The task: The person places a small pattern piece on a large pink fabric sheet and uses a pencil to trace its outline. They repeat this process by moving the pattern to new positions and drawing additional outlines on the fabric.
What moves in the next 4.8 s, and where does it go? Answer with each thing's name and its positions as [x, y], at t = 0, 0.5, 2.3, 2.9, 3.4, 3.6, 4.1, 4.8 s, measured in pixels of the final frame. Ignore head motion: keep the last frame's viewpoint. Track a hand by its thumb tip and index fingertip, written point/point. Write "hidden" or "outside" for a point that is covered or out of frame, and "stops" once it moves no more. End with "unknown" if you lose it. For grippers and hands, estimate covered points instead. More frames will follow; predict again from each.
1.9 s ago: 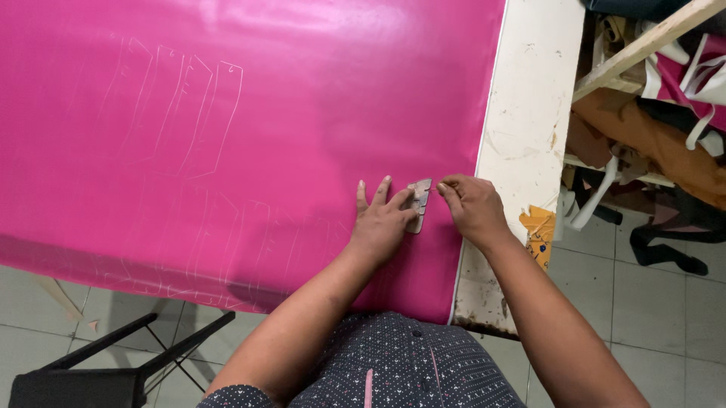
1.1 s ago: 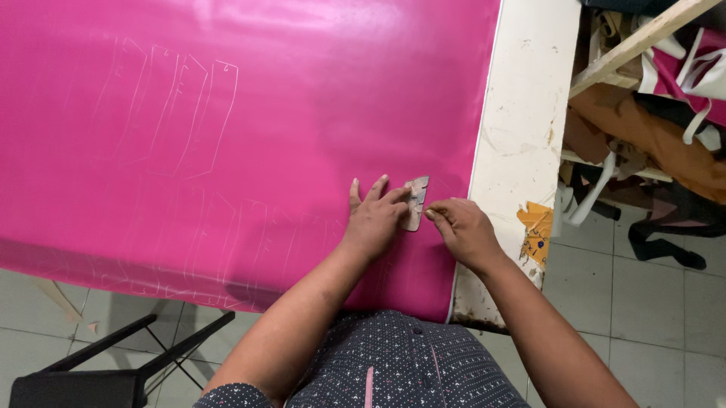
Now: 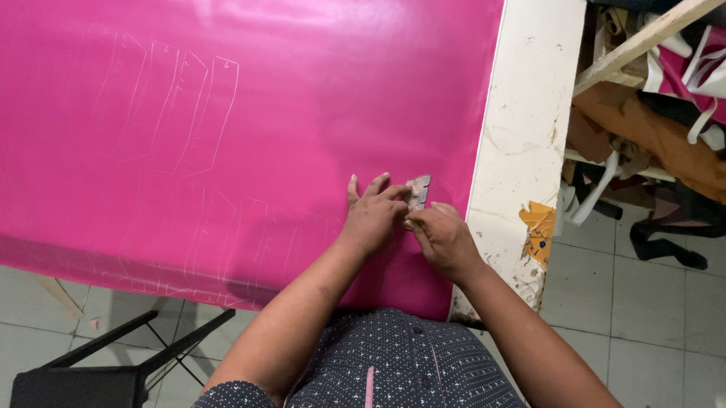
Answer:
small notched cardboard pattern piece: [417, 198] [418, 201] [384, 193] stops
thin tracing pencil: [410, 222] [433, 197] hidden hidden hidden hidden hidden hidden
left hand: [401, 216]/[403, 216] [405, 216]/[402, 214] [380, 217]/[382, 187] [379, 216]/[382, 187] [375, 213]/[382, 186] stops
right hand: [408, 225]/[411, 221] [436, 200]/[437, 196] outside [411, 217]/[409, 197] [398, 226]/[397, 196] stops

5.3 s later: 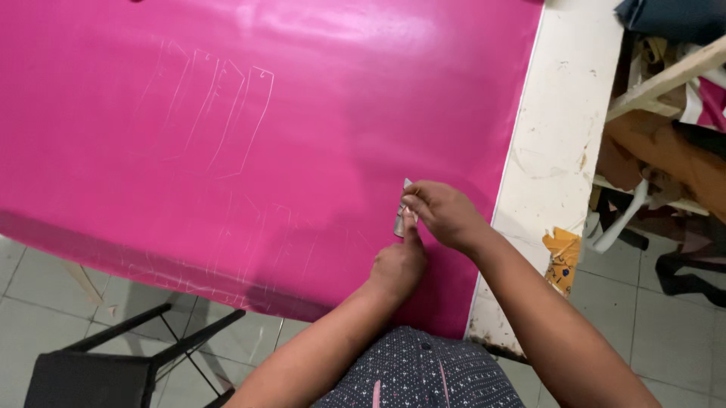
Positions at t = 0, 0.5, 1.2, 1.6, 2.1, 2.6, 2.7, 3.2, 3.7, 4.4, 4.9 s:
small notched cardboard pattern piece: [404, 211] [404, 213] [402, 212] [407, 208] [409, 203] [410, 208] [410, 208] [409, 209] [411, 202] [416, 216] [421, 221]
thin tracing pencil: hidden hidden hidden [406, 180] [408, 173] [427, 183] [431, 189] [416, 234] [399, 228] [425, 211] [454, 236]
left hand: [414, 250]/[398, 219] [413, 252]/[401, 221] [418, 250]/[399, 213] [417, 242]/[401, 212] [407, 239]/[405, 230] [396, 223]/[404, 215] [396, 226]/[401, 218] [394, 227]/[402, 220] [396, 226]/[401, 219] [403, 240]/[406, 230] [404, 241]/[408, 229]
right hand: [407, 198]/[407, 199] [396, 207]/[399, 206] [402, 199]/[403, 199] [404, 182]/[406, 181] [404, 173]/[408, 172] [426, 184]/[430, 183] [430, 188]/[434, 187] [416, 236]/[419, 234] [403, 231]/[404, 226] [426, 215]/[426, 211] [453, 235]/[442, 231]

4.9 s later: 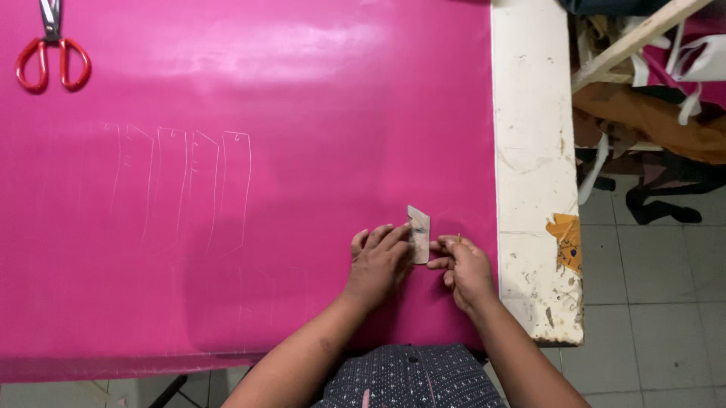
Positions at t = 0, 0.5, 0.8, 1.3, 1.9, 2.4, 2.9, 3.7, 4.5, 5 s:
small notched cardboard pattern piece: [419, 235] [380, 223] [386, 223] [394, 225] [394, 225] [394, 225] [395, 225] [394, 219] stops
thin tracing pencil: [453, 240] [427, 246] [417, 238] [417, 247] [418, 249] [421, 247] [419, 248] [406, 199] [391, 193] [413, 188]
left hand: [409, 259]/[408, 246] [357, 252]/[350, 232] [375, 244]/[373, 211] [384, 248]/[381, 214] [385, 248]/[381, 212] [386, 248]/[382, 213] [386, 251]/[388, 222] [402, 250]/[390, 222] [406, 251]/[392, 223] [397, 250]/[396, 238]
right hand: [452, 240]/[440, 237] [419, 249]/[413, 238] [411, 245]/[404, 228] [413, 251]/[405, 232] [413, 252]/[404, 230] [416, 252]/[407, 232] [417, 253]/[406, 234] [408, 207]/[409, 201] [388, 196]/[392, 194] [411, 190]/[416, 186]

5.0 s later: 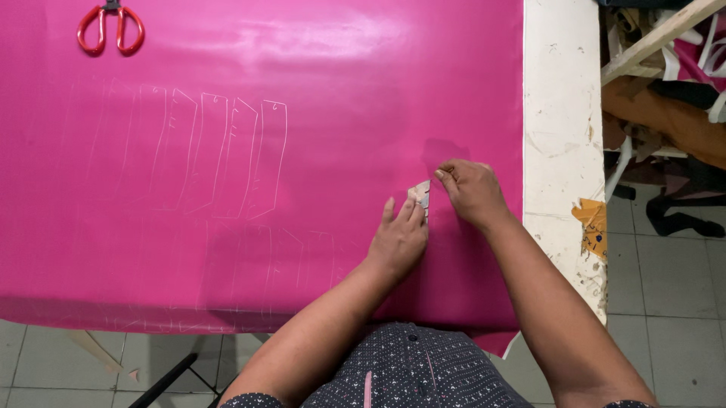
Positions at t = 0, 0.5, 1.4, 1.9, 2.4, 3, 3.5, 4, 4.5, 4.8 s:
small notched cardboard pattern piece: [421, 201] [419, 204] [417, 207] [415, 207] [417, 205] [417, 209] [415, 207] [390, 206] stops
thin tracing pencil: [438, 171] [435, 184] [433, 212] [431, 230] [411, 227] [431, 200] [453, 207] [416, 227] [411, 231] [411, 234]
left hand: [418, 231]/[418, 221] [414, 225]/[416, 222] [403, 219]/[406, 218] [404, 220]/[405, 216] [397, 218]/[405, 216] [406, 229]/[406, 219] [402, 222]/[406, 211] [376, 226]/[372, 195] stops
right hand: [436, 172]/[440, 170] [435, 186]/[438, 183] [433, 215]/[435, 212] [431, 231]/[434, 230] [411, 230]/[413, 227] [428, 204]/[431, 202] [447, 206]/[436, 207] [413, 234]/[405, 216] [410, 245]/[399, 218] [412, 246]/[399, 218]

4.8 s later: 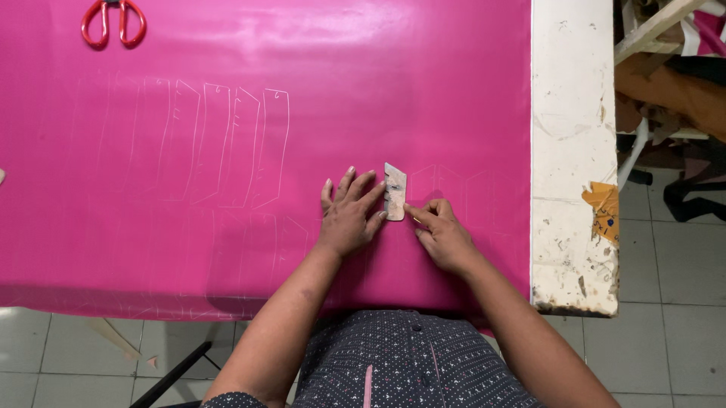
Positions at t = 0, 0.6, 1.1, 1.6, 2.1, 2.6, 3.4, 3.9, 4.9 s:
thin tracing pencil: [420, 222] [418, 221] [418, 219] [390, 189] [388, 184] [391, 177] [392, 159] [401, 158] [408, 218]
left hand: [384, 215]/[383, 183] [386, 217]/[382, 185] [381, 218]/[390, 198] [403, 232]/[397, 211] [405, 237]/[394, 204] [412, 234]/[394, 200] [408, 225]/[404, 216] [397, 214]/[403, 209] [390, 207]/[389, 211]
right hand: [421, 235]/[407, 206] [417, 237]/[408, 207] [417, 237]/[410, 207] [392, 193]/[395, 193] [387, 191]/[391, 189] [387, 180]/[395, 180] [389, 159]/[394, 158] [400, 157]/[405, 156] [405, 220]/[409, 216]

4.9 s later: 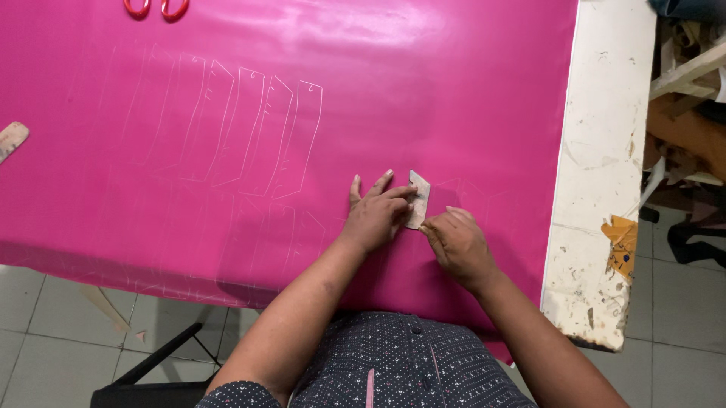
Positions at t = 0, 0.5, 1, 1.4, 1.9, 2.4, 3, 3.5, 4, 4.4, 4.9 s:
small notched cardboard pattern piece: [417, 201] [419, 197] [419, 200] [419, 201] [395, 196] [391, 195] [391, 195] [391, 195] [392, 195] [392, 192] [393, 200]
thin tracing pencil: [425, 227] [411, 229] [436, 193] [436, 189] [438, 234] [413, 222] [411, 222] [412, 223] [412, 224] [419, 173] [375, 195]
left hand: [406, 213]/[404, 217] [407, 218]/[402, 216] [407, 220]/[403, 217] [407, 220]/[401, 217] [381, 201]/[387, 180] [380, 211]/[379, 179] [380, 210]/[379, 178] [380, 211]/[380, 179] [382, 211]/[380, 178] [396, 226]/[387, 201] [407, 236]/[401, 228]
right hand: [422, 229]/[426, 225] [410, 230]/[414, 226] [435, 196]/[438, 195] [442, 192]/[439, 197] [437, 212]/[422, 208] [408, 235]/[403, 205] [405, 237]/[401, 204] [407, 238]/[401, 205] [405, 240]/[402, 205] [419, 184]/[418, 184] [373, 196]/[377, 194]

